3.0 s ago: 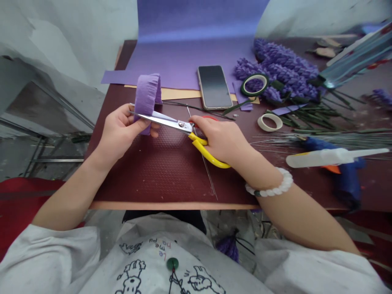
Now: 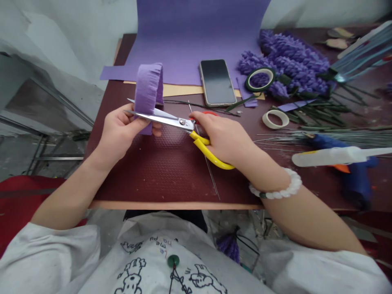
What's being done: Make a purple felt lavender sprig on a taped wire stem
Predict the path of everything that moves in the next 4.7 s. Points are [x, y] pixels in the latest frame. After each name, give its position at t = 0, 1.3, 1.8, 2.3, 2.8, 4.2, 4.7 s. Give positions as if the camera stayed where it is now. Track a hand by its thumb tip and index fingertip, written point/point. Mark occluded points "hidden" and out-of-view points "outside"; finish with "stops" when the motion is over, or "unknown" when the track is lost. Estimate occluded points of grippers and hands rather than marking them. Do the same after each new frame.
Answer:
fringed purple felt strip: [147, 87] [141, 85] [139, 83] [143, 84] [144, 84] [141, 83] [140, 83]
left hand: [156, 117]/[153, 119] [148, 114]/[146, 115] [148, 112]/[148, 115] [151, 117]/[150, 118] [151, 116]/[150, 119] [146, 114]/[145, 117] [146, 112]/[141, 115]
right hand: [193, 137]/[189, 121] [191, 137]/[188, 119] [192, 138]/[188, 119] [194, 137]/[190, 121] [192, 134]/[192, 122] [192, 136]/[199, 129] [194, 136]/[200, 128]

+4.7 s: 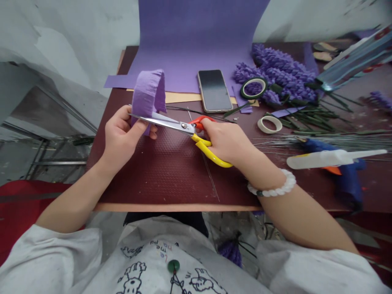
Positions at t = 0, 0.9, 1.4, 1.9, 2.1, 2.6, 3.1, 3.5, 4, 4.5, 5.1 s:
fringed purple felt strip: [145, 92] [143, 91] [140, 91] [146, 92] [145, 92] [144, 90] [142, 88] [138, 89] [141, 88] [141, 88] [137, 87]
right hand: [194, 140]/[200, 133] [193, 138]/[199, 132] [194, 138]/[201, 134] [195, 138]/[203, 135] [195, 138]/[204, 136] [193, 138]/[199, 129] [193, 137]/[201, 132] [195, 138]/[204, 135] [195, 139]/[206, 139] [194, 139]/[208, 139] [194, 138]/[199, 131]

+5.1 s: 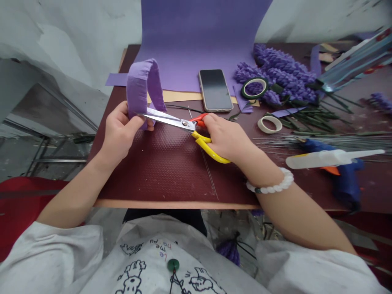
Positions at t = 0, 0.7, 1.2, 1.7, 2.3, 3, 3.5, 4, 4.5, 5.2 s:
fringed purple felt strip: [138, 85] [149, 86] [148, 86] [145, 85] [148, 85] [146, 85] [148, 86] [148, 86] [143, 84] [147, 85]
left hand: [148, 117]/[147, 116] [151, 117]/[149, 118] [154, 120]/[151, 119] [152, 120]/[150, 119] [155, 119]/[154, 119] [155, 120]/[153, 119] [156, 121]/[153, 119] [157, 122]/[154, 120] [154, 121]/[151, 119] [156, 120]/[155, 118]

